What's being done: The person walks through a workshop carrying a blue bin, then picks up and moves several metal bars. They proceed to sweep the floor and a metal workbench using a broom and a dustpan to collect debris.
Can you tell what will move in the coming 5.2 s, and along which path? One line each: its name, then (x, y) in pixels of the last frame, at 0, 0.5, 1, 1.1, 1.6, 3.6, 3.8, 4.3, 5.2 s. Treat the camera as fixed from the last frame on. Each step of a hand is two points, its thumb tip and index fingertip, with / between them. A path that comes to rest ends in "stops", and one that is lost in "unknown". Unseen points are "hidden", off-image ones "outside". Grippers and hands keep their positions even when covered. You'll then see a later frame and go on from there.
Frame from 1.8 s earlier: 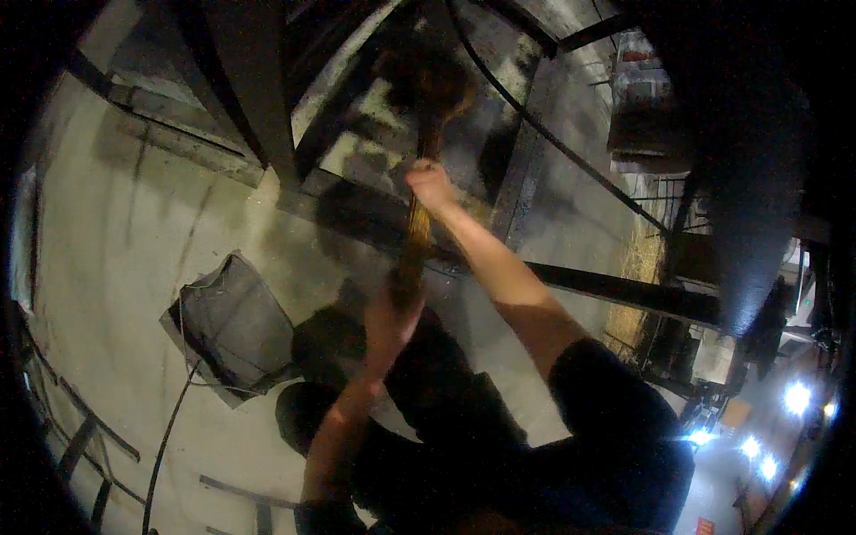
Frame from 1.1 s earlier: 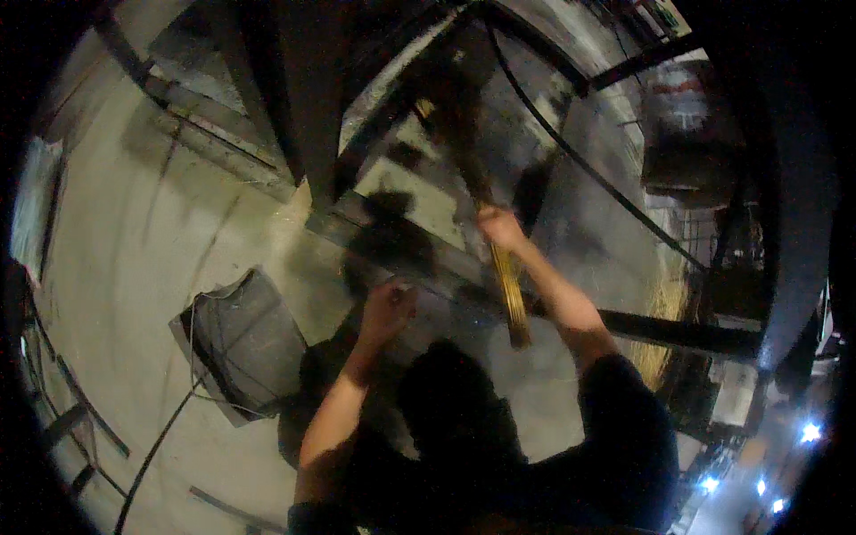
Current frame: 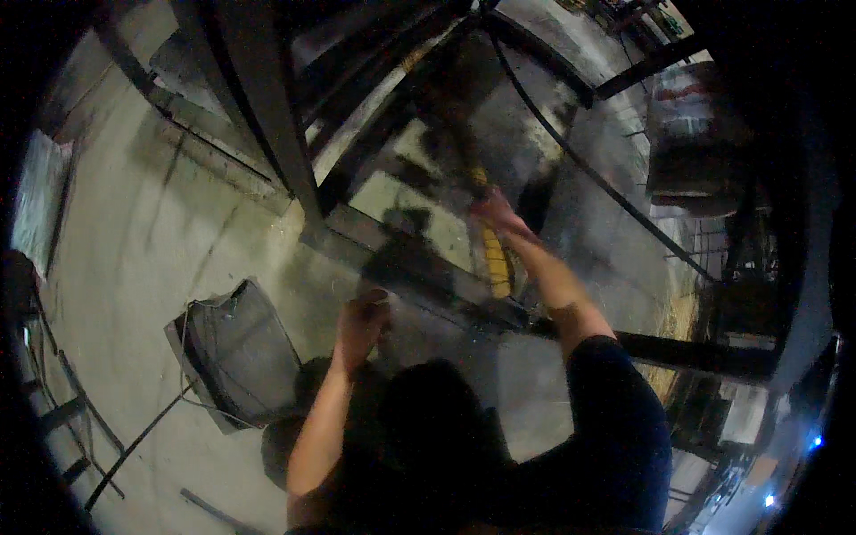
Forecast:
straw broom: (476, 174) (510, 111) (507, 134) (493, 110) (559, 142) (562, 159) (555, 162) (521, 195) (557, 152)
left hand: (389, 309)/(389, 303) (348, 317)/(346, 305) (323, 343)/(322, 329) (302, 355)/(299, 339) (292, 397)/(290, 385) (278, 382)/(275, 376) (283, 377)/(281, 371) (287, 374)/(284, 367) (291, 382)/(287, 376)
right hand: (474, 211)/(472, 195) (508, 140)/(510, 133) (510, 168)/(511, 159) (498, 138)/(499, 130) (547, 154)/(549, 148) (559, 172)/(561, 162) (552, 181)/(551, 168) (507, 243)/(507, 229) (547, 177)/(554, 164)

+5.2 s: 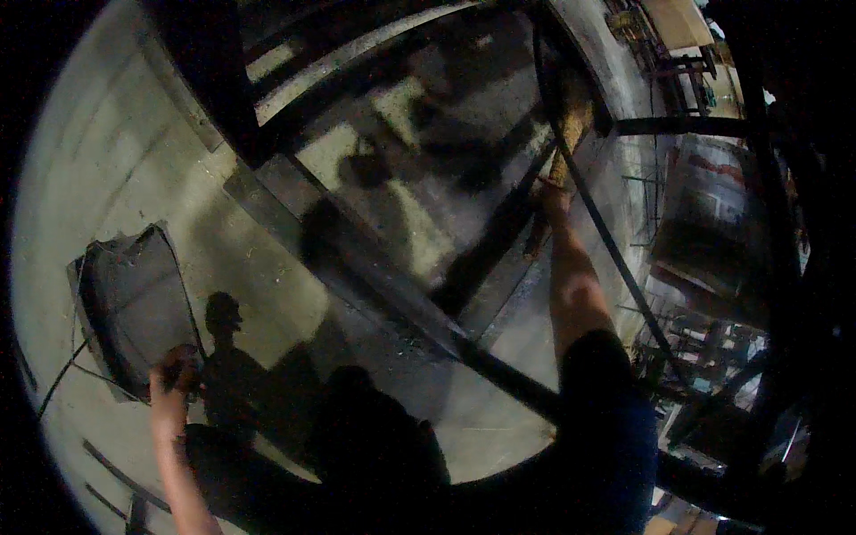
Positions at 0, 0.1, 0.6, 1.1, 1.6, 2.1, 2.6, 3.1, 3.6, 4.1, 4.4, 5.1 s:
straw broom: (558, 169) (566, 173) (550, 147) (563, 194) (553, 162) (561, 197) (556, 168) (533, 180) (537, 208) (510, 248) (516, 271) (465, 273)
left hand: (184, 367)/(181, 355) (183, 366)/(183, 353) (176, 367)/(176, 353) (175, 359)/(174, 347) (165, 365)/(166, 356) (173, 357)/(176, 348) (163, 370)/(164, 359) (165, 358)/(167, 346) (146, 388)/(148, 369) (134, 388)/(136, 368) (129, 389)/(132, 368) (122, 377)/(124, 358)
right hand: (537, 190)/(549, 180) (540, 191)/(548, 183) (535, 156)/(531, 154) (543, 201)/(544, 197) (529, 182)/(535, 178) (530, 211)/(531, 207) (538, 168)/(538, 168) (506, 213)/(511, 213) (506, 230)/(502, 223) (475, 291)/(471, 283) (485, 302)/(480, 297) (434, 343)/(431, 340)

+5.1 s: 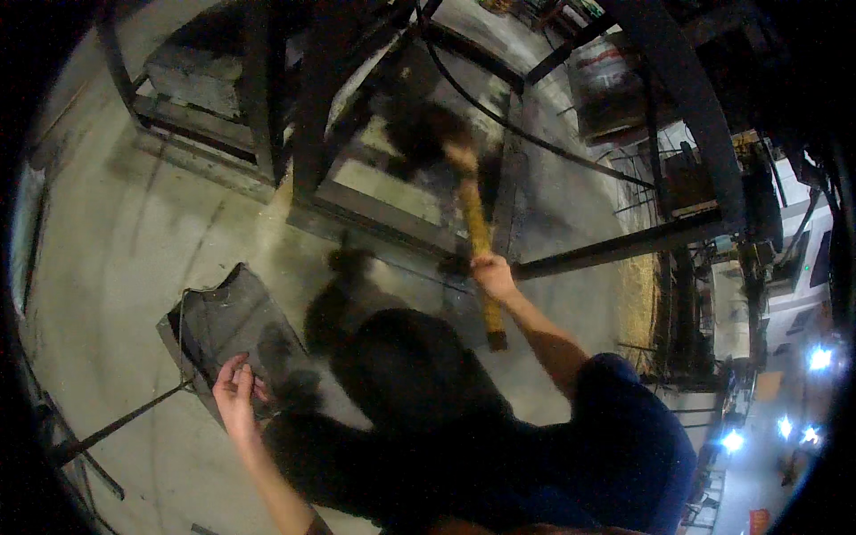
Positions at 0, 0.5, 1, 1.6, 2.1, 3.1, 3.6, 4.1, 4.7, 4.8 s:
straw broom: (472, 207) (455, 207) (562, 248) (611, 320) (626, 354) (730, 364) (725, 305) (727, 239) (719, 192) (718, 186)
long-handled dark dustpan: (230, 340) (230, 340) (232, 349) (212, 374) (241, 396) (502, 464) (555, 404) (541, 368) (553, 332) (562, 335)
left hand: (248, 365)/(245, 355) (252, 360)/(252, 352) (169, 440)/(166, 426) (111, 455)/(112, 434) outside outside (670, 497)/(657, 505) (628, 429)/(622, 437) (660, 373)/(651, 377) (676, 378)/(670, 381)
right hand: (478, 266)/(475, 265) (478, 276)/(474, 268) (613, 315)/(617, 309) (673, 392)/(672, 386) (673, 406)/(672, 400) (737, 405)/(733, 407) (739, 339)/(736, 339) (750, 272)/(748, 273) (737, 216)/(733, 215) (741, 217)/(737, 217)

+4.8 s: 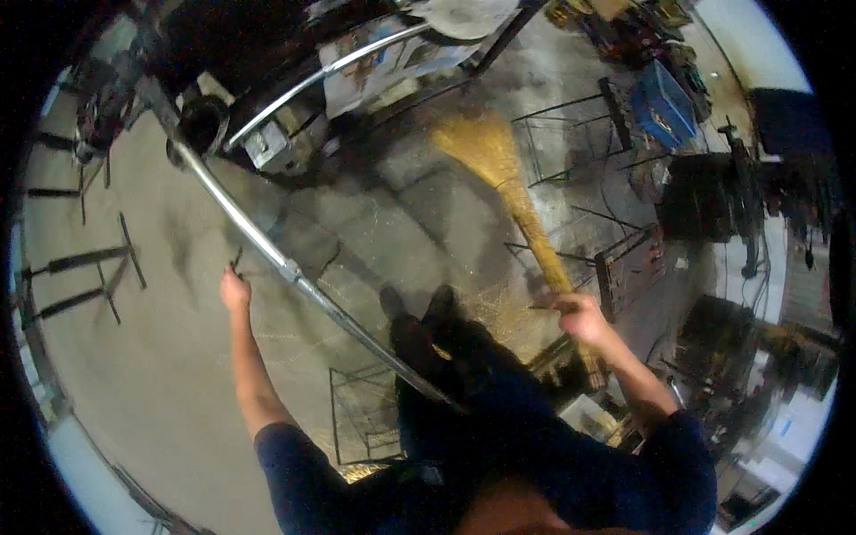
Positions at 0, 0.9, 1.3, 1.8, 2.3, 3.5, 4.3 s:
straw broom: (528, 225) (539, 127) (554, 129) (529, 126) (465, 151) (419, 181) (410, 183)
long-handled dark dustpan: (305, 241) (314, 226) stops
left hand: (236, 266)/(231, 258) (560, 202)/(556, 200) (605, 179)/(594, 172) (540, 126)/(545, 131) (536, 198)/(534, 198) (490, 215)/(486, 216) (489, 213)/(481, 213)
right hand: (565, 314)/(555, 306) (554, 152)/(553, 152) (571, 144)/(557, 142) (504, 103)/(499, 107) (470, 167)/(469, 168) (424, 197)/(423, 199) (417, 203)/(415, 202)

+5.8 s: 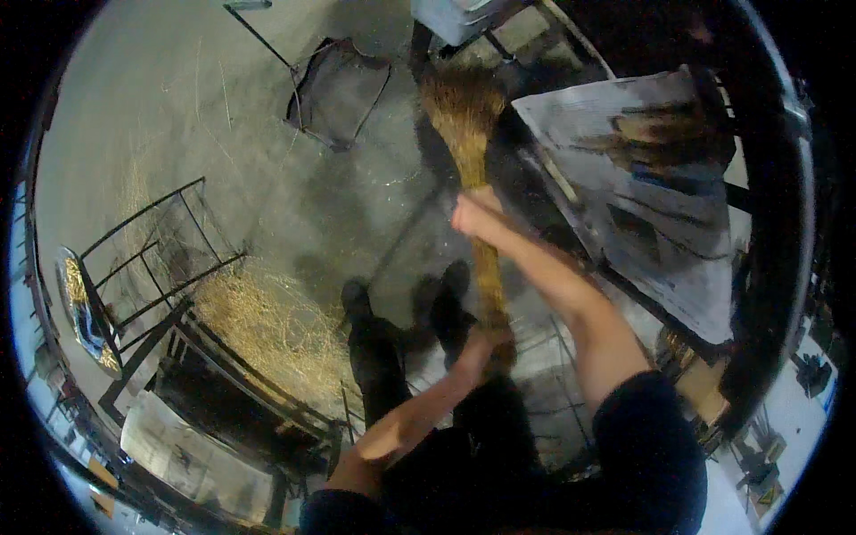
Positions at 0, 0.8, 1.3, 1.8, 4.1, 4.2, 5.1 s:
straw broom: (476, 194) (493, 206) (513, 317) (526, 326) (442, 245) (448, 248) (433, 212)
left hand: (511, 333)/(507, 327) (508, 349)/(504, 339) (467, 465)/(464, 443) (501, 365)/(496, 363) (413, 357)/(412, 344) (417, 367)/(415, 352) (423, 332)/(418, 318)
right hand: (459, 199)/(460, 203) (471, 209)/(475, 213) (488, 345)/(488, 345) (519, 303)/(518, 300) (437, 255)/(437, 256) (436, 263)/(437, 264) (423, 215)/(424, 213)

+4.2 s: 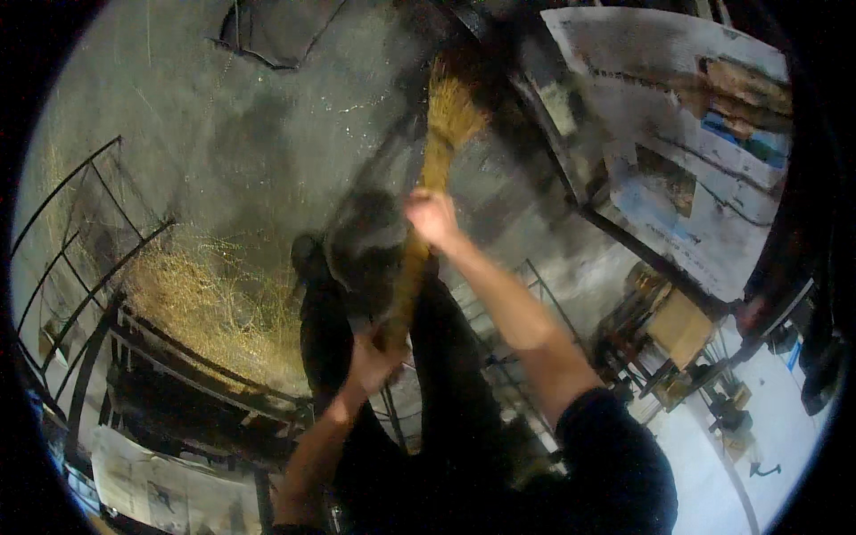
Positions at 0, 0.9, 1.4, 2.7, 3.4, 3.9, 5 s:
straw broom: (431, 187) (420, 139) (383, 118) (482, 188) (507, 285) (474, 319) (436, 330)
long-handled dark dustpan: (274, 27) (274, 27) (274, 27) outside (345, 21) (359, 14) (340, 12)
left hand: (406, 346)/(399, 326) (423, 308)/(409, 286) (405, 298)/(394, 286) unknown
right hand: (413, 207)/(414, 209) (400, 145)/(399, 143) (359, 134)/(363, 133) (476, 225)/(480, 221) (501, 331)/(497, 332) (466, 346)/(468, 346) (439, 376)/(447, 371)

